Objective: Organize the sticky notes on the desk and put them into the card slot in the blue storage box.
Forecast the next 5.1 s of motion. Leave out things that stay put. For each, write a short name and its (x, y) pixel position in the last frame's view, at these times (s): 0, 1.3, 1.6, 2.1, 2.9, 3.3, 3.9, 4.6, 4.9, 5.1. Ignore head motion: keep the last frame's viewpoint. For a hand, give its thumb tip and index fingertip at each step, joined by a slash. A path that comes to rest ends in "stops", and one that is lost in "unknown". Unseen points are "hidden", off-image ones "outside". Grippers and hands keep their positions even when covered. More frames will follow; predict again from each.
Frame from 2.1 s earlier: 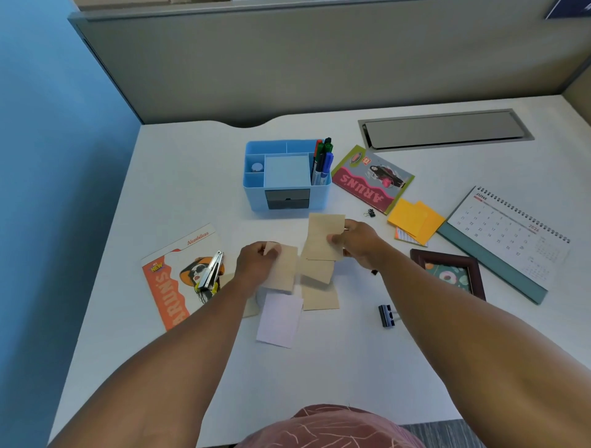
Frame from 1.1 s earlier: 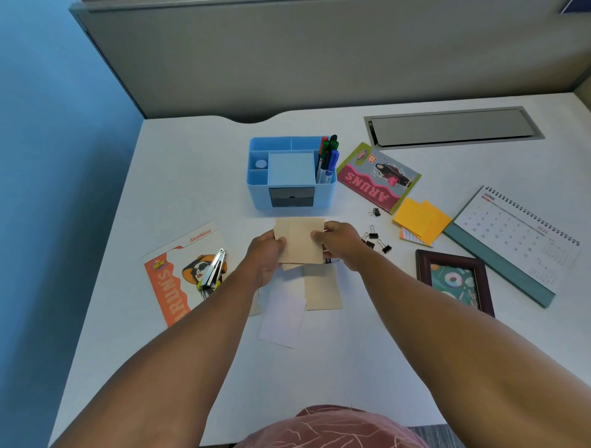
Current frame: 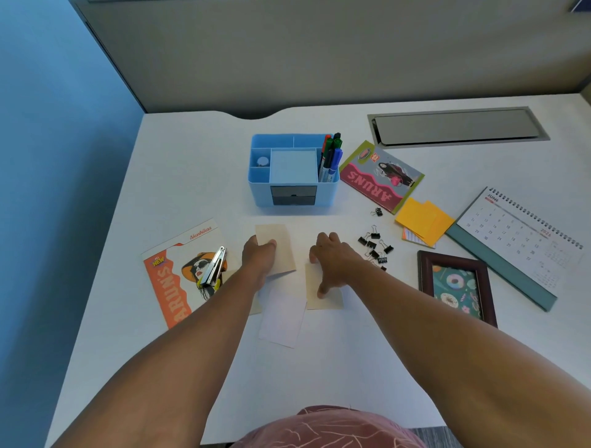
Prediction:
beige sticky notes stack: (277, 248) (291, 248) (296, 241) (294, 245) (288, 243) (284, 240) (264, 243) (255, 246) (256, 246) (253, 242)
beige sticky note: (321, 287) (290, 242) hidden hidden hidden hidden hidden hidden hidden hidden
beige sticky note: (255, 304) (255, 304) (255, 304) (239, 293) (280, 235) (283, 233) hidden hidden hidden hidden
pale lilac sticky note: (283, 320) (283, 320) (283, 320) (283, 320) (283, 320) (283, 320) (283, 320) (280, 319) (277, 290) (283, 255)
left hand: (270, 241)/(266, 237) (282, 236)/(283, 231) (285, 253)/(273, 248) (242, 294)/(246, 264) (280, 226)/(276, 216) (282, 222)/(262, 208) (260, 228)/(255, 232) (248, 231)/(240, 234) stops
right hand: (318, 296)/(314, 259) (293, 239)/(301, 240) (307, 237)/(307, 235) (306, 241)/(305, 239) (300, 234)/(294, 229) (297, 237)/(296, 231) (284, 274)/(290, 258) (301, 315)/(276, 292) (294, 291)/(288, 273) (297, 264)/(295, 243)

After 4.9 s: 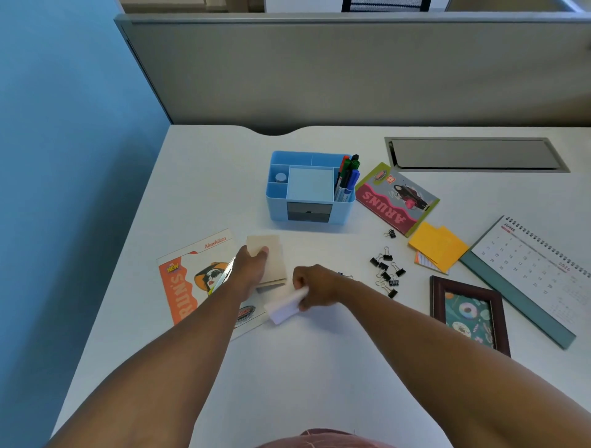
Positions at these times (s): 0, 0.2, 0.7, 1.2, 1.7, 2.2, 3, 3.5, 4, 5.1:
beige sticky notes stack: (269, 260) (266, 256) (284, 257) (283, 253) (285, 264) (294, 281) (276, 267) (284, 230) (299, 249) (302, 245)
pale lilac sticky note: (287, 306) (295, 272) (301, 248) (311, 253) (308, 254) (305, 253) (283, 239) (292, 252) (299, 253) (303, 254)
left hand: (262, 246)/(255, 247) (261, 248)/(255, 248) (276, 244)/(279, 245) (292, 255)/(283, 245) (281, 245)/(284, 246) (290, 241)/(295, 250) (263, 237)/(271, 244) (283, 236)/(282, 238) (296, 245)/(294, 236) (309, 244)/(304, 238)
right hand: (304, 308)/(299, 289) (308, 281)/(307, 260) (303, 266)/(298, 256) (314, 249)/(322, 230) (319, 239)/(318, 233) (314, 238)/(320, 231) (295, 243)/(302, 234) (299, 251)/(310, 236) (309, 256)/(309, 241) (313, 252)/(310, 253)

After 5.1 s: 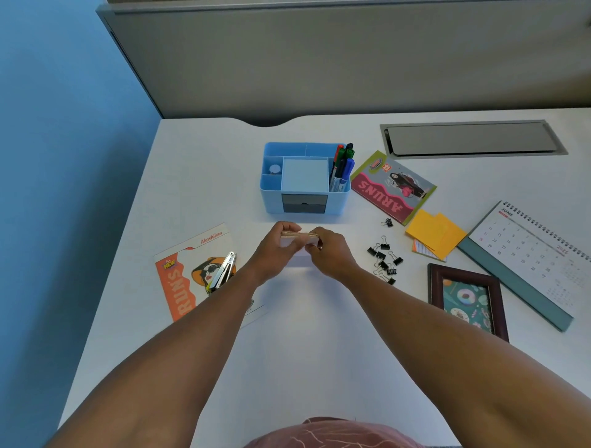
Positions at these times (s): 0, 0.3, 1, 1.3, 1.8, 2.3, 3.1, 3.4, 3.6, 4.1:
beige sticky notes stack: (298, 236) (298, 240) (296, 236) (293, 239) (273, 181) (281, 129) (285, 145) (283, 151) (283, 150) (284, 146)
pale lilac sticky note: (299, 246) (298, 249) (296, 249) (293, 242) (273, 184) (281, 132) (285, 148) stops
left hand: (305, 235)/(300, 230) (291, 248)/(292, 237) (284, 248)/(287, 238) (281, 241)/(286, 233) (258, 187)/(263, 173) (263, 120)/(265, 117) (271, 133)/(269, 135) (270, 143)/(267, 143) (271, 142)/(269, 141) (269, 137)/(266, 136)
right hand: (309, 244)/(306, 245) (308, 246)/(305, 245) (308, 245)/(306, 241) (308, 231)/(306, 215) (288, 161)/(281, 155) (297, 113)/(294, 109) (305, 137)/(295, 137) (301, 144)/(294, 145) (302, 142)/(294, 142) (308, 142)/(301, 137)

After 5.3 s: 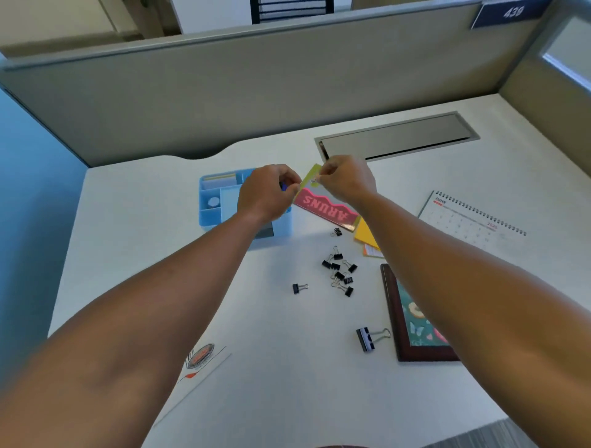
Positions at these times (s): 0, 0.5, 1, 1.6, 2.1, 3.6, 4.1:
orange and yellow sticky notes: (366, 236) (366, 236) (379, 230) (380, 229) (373, 228) (333, 238) (333, 237)
left hand: (296, 185)/(298, 184) (339, 221)/(340, 219) (369, 240)/(358, 231) (368, 247)/(364, 242) (360, 248)/(353, 237) (318, 252)/(316, 244) (317, 256)/(315, 242)
right hand: (324, 176)/(319, 177) (363, 212)/(357, 212) (368, 244)/(379, 209) (368, 255)/(381, 209) (363, 229)/(368, 212) (345, 239)/(347, 229) (346, 225)/(349, 222)

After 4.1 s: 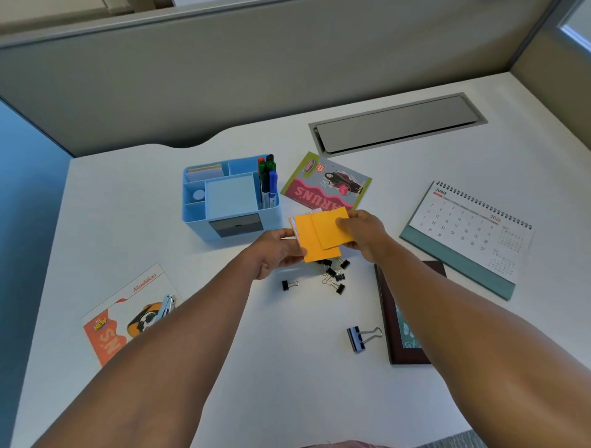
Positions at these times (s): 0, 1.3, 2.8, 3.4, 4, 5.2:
orange and yellow sticky notes: (321, 234) (307, 242) (260, 145) (237, 132) (244, 156) (246, 165)
left hand: (306, 253)/(305, 238) (294, 243)/(295, 241) (245, 140)/(243, 133) (225, 123)/(226, 114) (233, 144)/(234, 140) (234, 154)/(232, 151)
right hand: (338, 219)/(341, 216) (333, 238)/(326, 227) (284, 140)/(268, 112) (254, 117)/(246, 108) (263, 138)/(251, 141) (264, 152)/(263, 150)

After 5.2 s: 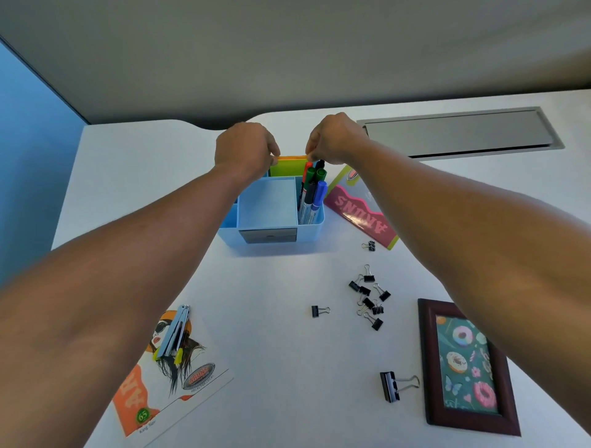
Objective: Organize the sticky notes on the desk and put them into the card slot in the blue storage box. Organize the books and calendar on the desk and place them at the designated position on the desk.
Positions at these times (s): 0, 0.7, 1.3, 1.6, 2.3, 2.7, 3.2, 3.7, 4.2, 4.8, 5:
silver and yellow stapler: (173, 333) (173, 333) (173, 333) (173, 333) (173, 333) (187, 314) (208, 300) (205, 240) (223, 205) (211, 193) (214, 197)
left hand: (276, 153)/(274, 148) (263, 142)/(265, 144) (248, 182)/(248, 181) (240, 212)/(241, 210) (200, 307)/(193, 293) (184, 315)/(175, 306) (199, 289)/(202, 293) (192, 240)/(204, 253) (201, 222)/(202, 227) (178, 184)/(189, 190) (185, 178)/(185, 177)
right hand: (312, 155)/(309, 151) (324, 142)/(320, 139) (323, 179)/(316, 182) (296, 212)/(297, 212) (236, 303)/(246, 296) (217, 323)/(228, 314) (195, 299)/(202, 284) (197, 264)/(198, 230) (213, 211)/(218, 199) (207, 211)/(227, 189) (214, 220)/(222, 186)

